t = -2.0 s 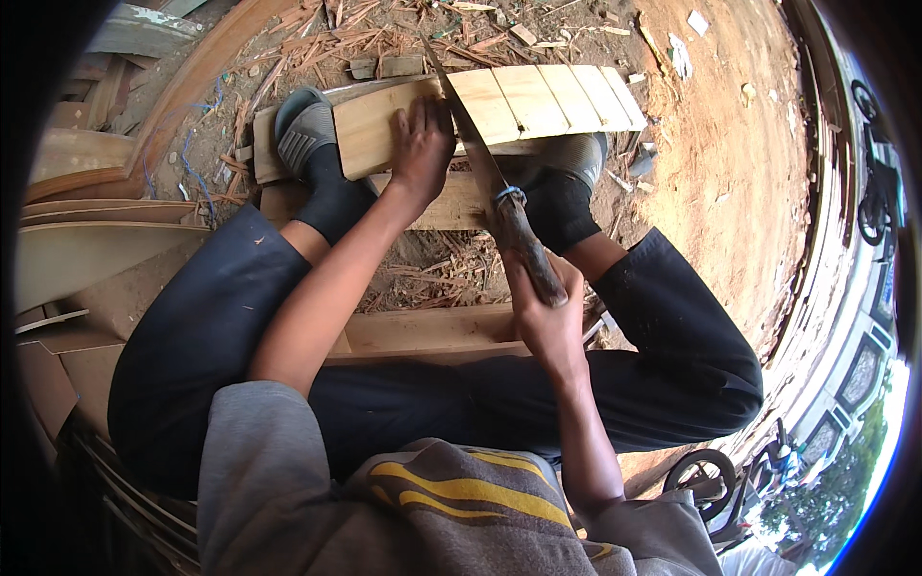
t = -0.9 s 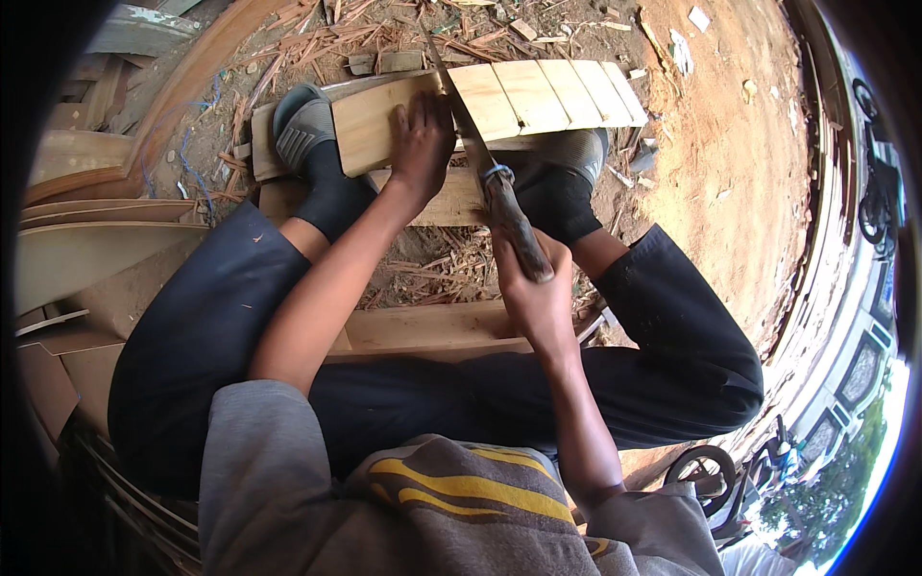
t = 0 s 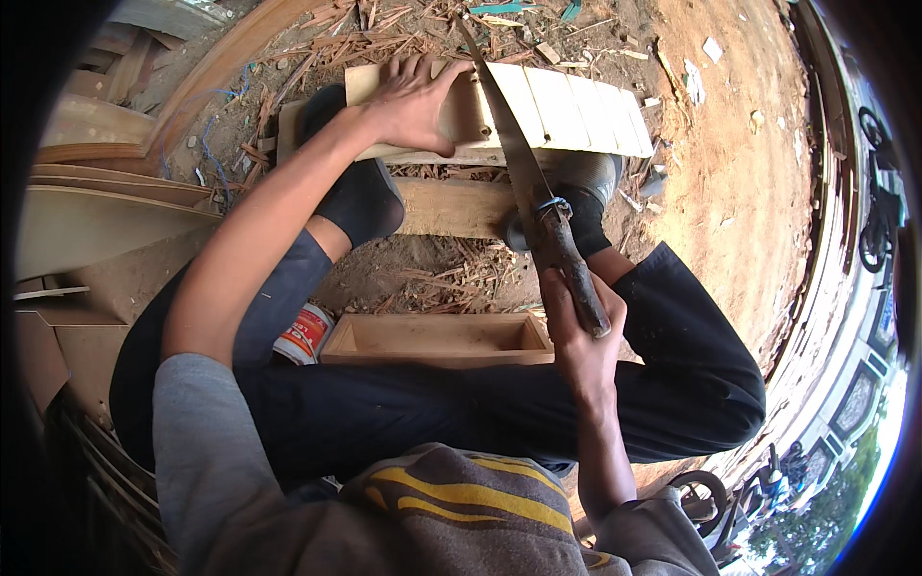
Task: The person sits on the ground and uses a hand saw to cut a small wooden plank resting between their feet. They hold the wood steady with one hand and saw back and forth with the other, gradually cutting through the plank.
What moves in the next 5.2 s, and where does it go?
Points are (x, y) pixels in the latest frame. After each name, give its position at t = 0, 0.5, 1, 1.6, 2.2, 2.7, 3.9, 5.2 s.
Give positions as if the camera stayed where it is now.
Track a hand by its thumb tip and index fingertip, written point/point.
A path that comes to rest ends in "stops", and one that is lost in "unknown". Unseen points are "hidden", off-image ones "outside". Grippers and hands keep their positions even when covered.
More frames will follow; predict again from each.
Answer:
hand saw with dark wooden handle: (537, 194) (520, 191) (495, 166) (492, 142) (492, 168) (487, 155) (492, 166) (488, 145)
pale wooden plank with cross cuts: (504, 105) (507, 129) stops
left hand: (440, 150)/(465, 63) (435, 171)/(449, 88) (443, 168)/(442, 80) (448, 165)/(441, 82) (443, 160)/(450, 79) (443, 169)/(451, 88) stops
right hand: (551, 276)/(546, 287) (528, 273)/(521, 291) (500, 238)/(494, 256) (498, 203)/(492, 229) (493, 238)/(488, 255) (490, 225)/(489, 248) (492, 231)/(488, 254) (490, 208)/(487, 233)

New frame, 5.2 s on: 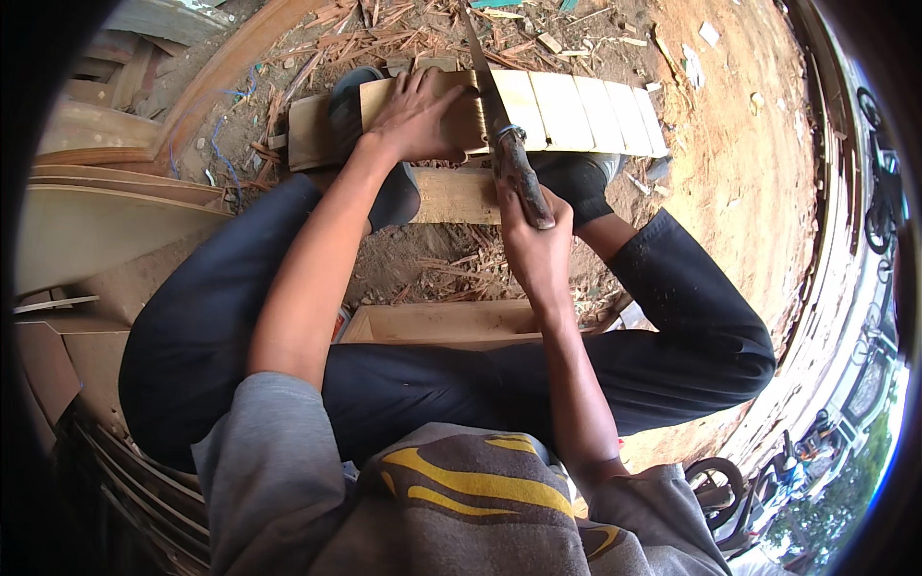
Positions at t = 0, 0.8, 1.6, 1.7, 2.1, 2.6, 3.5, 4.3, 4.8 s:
hand saw with dark wooden handle: (501, 127) (497, 120) (501, 124) (502, 145) (501, 153) (508, 169) (507, 139) (509, 141) (502, 109)
right hand: (506, 187)/(504, 211) (500, 176)/(500, 206) (504, 182)/(506, 211) (505, 214)/(503, 236) (503, 227)/(502, 244) (512, 239)/(509, 258) (512, 192)/(508, 211) (516, 202)/(512, 223) (507, 160)/(510, 190)

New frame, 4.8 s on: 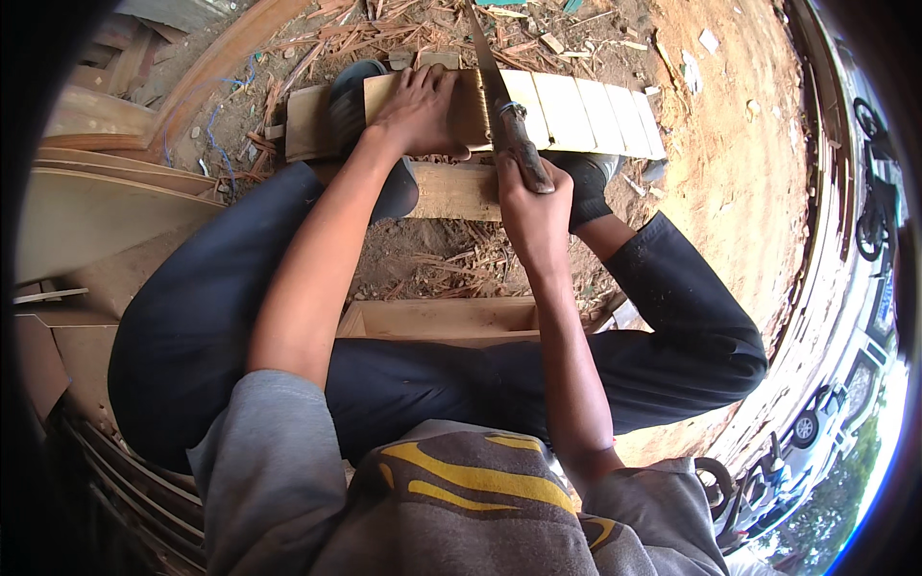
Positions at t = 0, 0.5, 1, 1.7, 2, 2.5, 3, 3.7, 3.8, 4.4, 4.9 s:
hand saw with dark wooden handle: (503, 108) (499, 133) (511, 183) (504, 105) (514, 189) (512, 173) (502, 150) (502, 149) (521, 194) (510, 134) (505, 129)
right hand: (506, 158)/(509, 188) (499, 197)/(499, 225) (512, 266)/(512, 284) (502, 175)/(503, 193) (520, 272)/(516, 283) (519, 250)/(513, 263) (506, 226)/(506, 248) (509, 222)/(508, 241) (528, 267)/(525, 284) (527, 198)/(525, 222) (512, 193)/(513, 218)

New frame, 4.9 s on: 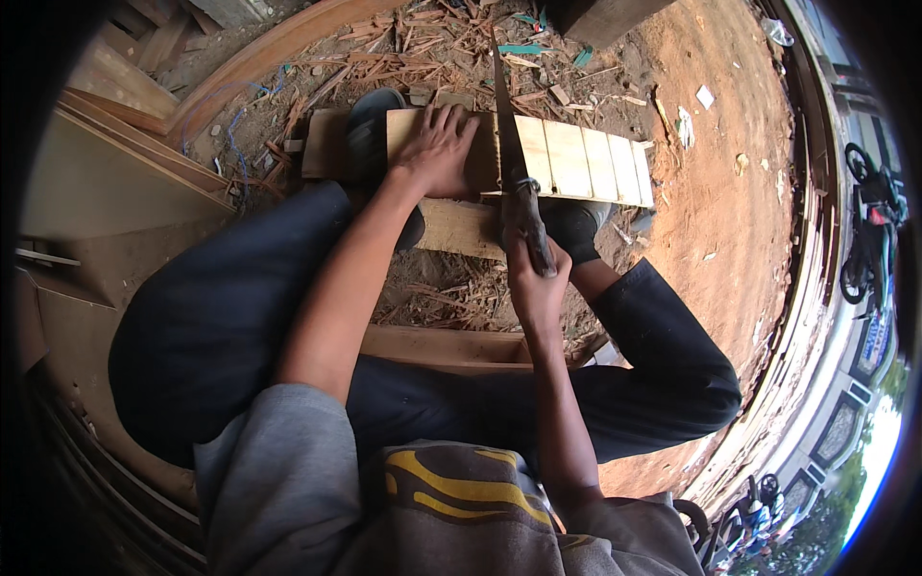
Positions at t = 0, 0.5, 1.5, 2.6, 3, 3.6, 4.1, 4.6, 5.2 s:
hand saw with dark wooden handle: (516, 173) (521, 152) (521, 146) (515, 199) (513, 190) (510, 193) (512, 195) (514, 198) (525, 225)
left hand: (468, 184)/(471, 116) (463, 187)/(468, 116) (467, 191)/(469, 113) (469, 164)/(474, 134) (466, 170)/(471, 129) (464, 166)/(463, 130) (464, 169)/(464, 130) (463, 162)/(468, 133) (458, 169)/(472, 124)
right hand: (516, 232)/(514, 254) (522, 207)/(516, 225) (527, 194)/(527, 219) (524, 259)/(525, 277) (519, 256)/(518, 272) (514, 258)/(516, 278) (515, 260)/(517, 279) (521, 261)/(521, 284) (535, 300)/(532, 320)

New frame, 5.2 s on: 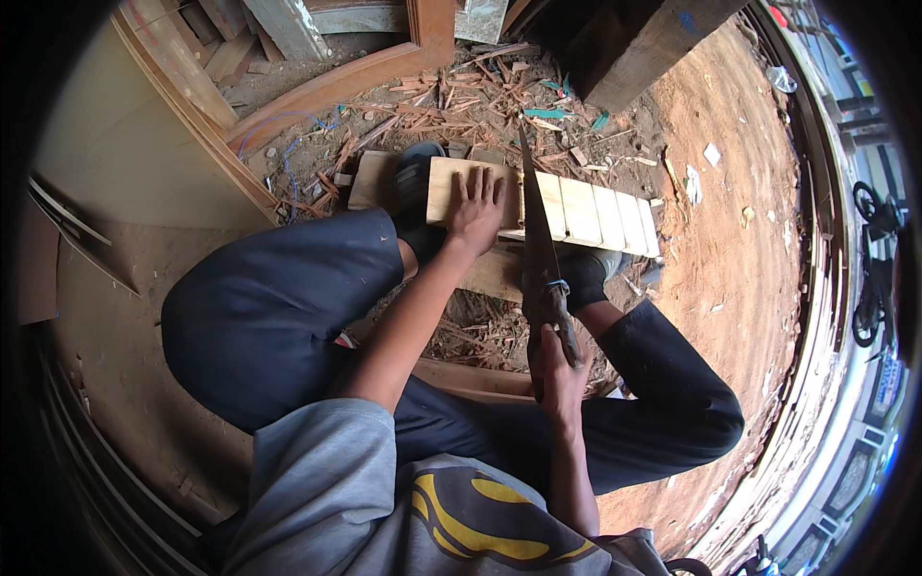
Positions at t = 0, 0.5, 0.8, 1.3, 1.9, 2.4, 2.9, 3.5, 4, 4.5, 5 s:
hand saw with dark wooden handle: (543, 262) (549, 271) (553, 283) (550, 283) (548, 281) (549, 297) (550, 278) (548, 265) (543, 268) (537, 249) (532, 235)
left hand: (488, 218)/(502, 178) (487, 224)/(502, 179) (484, 221)/(501, 177) (484, 222)/(501, 178) (485, 224)/(503, 177) (488, 227)/(503, 178) (486, 224)/(502, 176) (485, 221)/(501, 177) (484, 219)/(501, 177) (483, 224)/(499, 181) (481, 225)/(491, 196)
right hand: (548, 328)/(545, 347) (559, 330)/(560, 350) (560, 348)/(561, 363) (558, 346)/(551, 365) (556, 342)/(549, 361) (556, 366)/(549, 384) (561, 337)/(553, 358) (551, 324)/(542, 340) (541, 327)/(534, 344) (531, 308)/(526, 324) (520, 295)/(518, 311)

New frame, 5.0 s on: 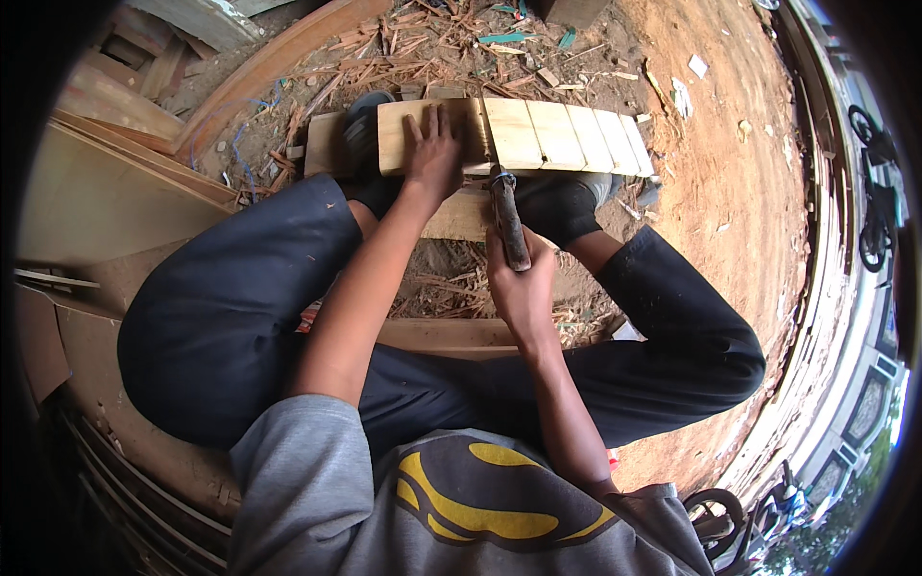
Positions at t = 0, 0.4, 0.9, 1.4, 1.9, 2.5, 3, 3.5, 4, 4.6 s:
hand saw with dark wooden handle: (498, 168) (503, 172) (505, 172) (507, 169) (514, 215) (506, 144) (502, 151) (506, 187) (513, 219) (504, 164)
left hand: (448, 166)/(454, 133) (448, 165)/(453, 131) (447, 160)/(461, 118) (450, 163)/(453, 125) (457, 177)/(450, 102) stops
right hand: (496, 239)/(497, 256) (506, 237)/(506, 256) (506, 240)/(506, 262) (512, 233)/(511, 257) (513, 279)/(513, 296) (506, 201)/(505, 222) (504, 207)/(504, 230) (510, 241)/(508, 253) (515, 277)/(511, 290) (509, 221)/(507, 241)

